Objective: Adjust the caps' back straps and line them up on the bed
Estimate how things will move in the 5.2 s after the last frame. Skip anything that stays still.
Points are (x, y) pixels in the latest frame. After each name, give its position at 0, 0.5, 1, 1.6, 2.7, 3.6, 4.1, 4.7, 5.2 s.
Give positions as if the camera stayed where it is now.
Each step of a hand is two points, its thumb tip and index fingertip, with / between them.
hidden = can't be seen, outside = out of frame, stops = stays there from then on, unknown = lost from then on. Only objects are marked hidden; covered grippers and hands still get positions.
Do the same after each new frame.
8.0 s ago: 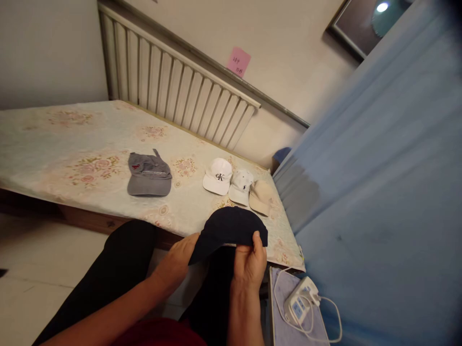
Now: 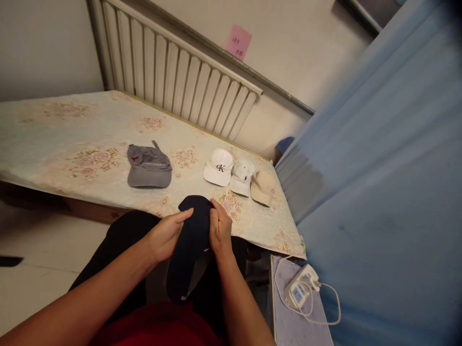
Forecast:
navy baseball cap: (191, 241) (194, 235) (204, 228) (209, 218) (202, 208) (199, 212) (199, 216) (198, 216) (193, 213)
left hand: (196, 213)/(211, 216) (203, 212)/(212, 211) (209, 205)/(218, 212) (215, 201)/(222, 202) (199, 195)/(208, 193) (197, 196)/(208, 194) (200, 200)/(210, 196) (199, 197)/(210, 193) (196, 197)/(201, 194)
right hand: (214, 210)/(212, 199) (195, 220)/(198, 201) (224, 205)/(223, 194) (212, 203)/(211, 189) (190, 208)/(191, 191) (187, 208)/(191, 189) (210, 200)/(214, 187) (199, 207)/(205, 189) (186, 215)/(195, 194)

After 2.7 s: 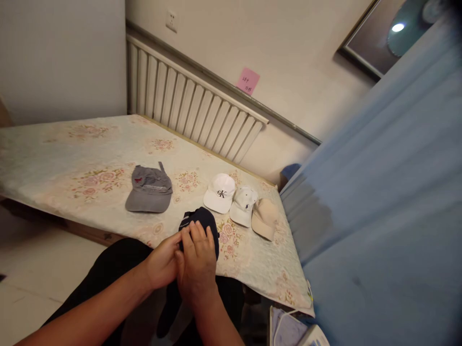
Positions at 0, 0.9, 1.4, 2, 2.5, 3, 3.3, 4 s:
navy baseball cap: (192, 250) (187, 256) (188, 260) (186, 261) (181, 257) (183, 263) (182, 265) (183, 272)
left hand: (192, 232)/(202, 231) (189, 234)/(201, 233) (191, 239)/(203, 236) (191, 237)/(204, 232) (188, 236)/(194, 232) (189, 238)/(201, 234) (191, 240)/(202, 235) (192, 244)/(201, 242)
right hand: (179, 250)/(182, 229) (174, 252)/(182, 229) (203, 241)/(210, 223) (189, 248)/(199, 227) (173, 259)/(186, 233) (194, 249)/(201, 229) (188, 254)/(198, 231) (200, 248)/(203, 231)

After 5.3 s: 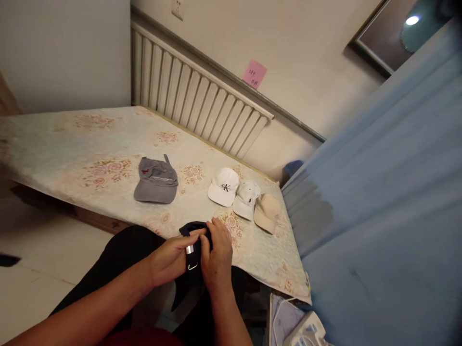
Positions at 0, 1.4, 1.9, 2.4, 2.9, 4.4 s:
navy baseball cap: (191, 259) (192, 253) (191, 254) (204, 218) (198, 223) (192, 234)
left hand: (201, 236)/(210, 230) (193, 226)/(197, 229) (207, 243)/(210, 245) (220, 224)/(223, 222) (213, 239)/(218, 232) (204, 219)/(206, 223)
right hand: (206, 235)/(207, 223) (208, 247)/(201, 254) (189, 252)/(195, 227) (210, 230)/(227, 208) (197, 242)/(212, 220) (183, 252)/(196, 226)

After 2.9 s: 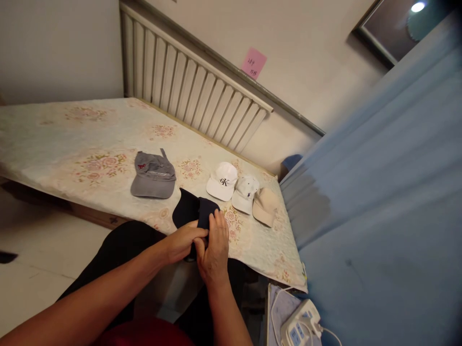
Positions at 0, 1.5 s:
navy baseball cap: (196, 218) (190, 229)
left hand: (212, 233)/(217, 226) (203, 214)/(205, 217)
right hand: (196, 237)/(211, 215) (182, 247)/(195, 221)

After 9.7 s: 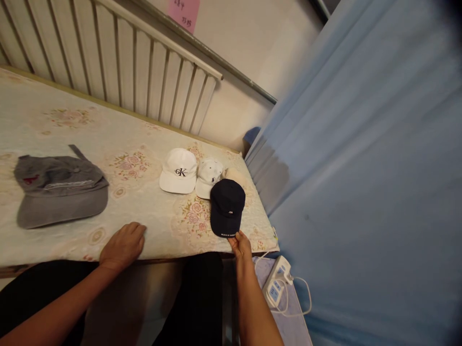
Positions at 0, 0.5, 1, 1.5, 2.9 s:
gray baseball cap: (61, 189) (61, 189) (61, 189) (61, 189) (94, 212)
right hand: (234, 232)/(237, 229) (239, 228)/(236, 230) (213, 242)/(210, 237) (201, 248)/(197, 242) (199, 248)/(196, 243)

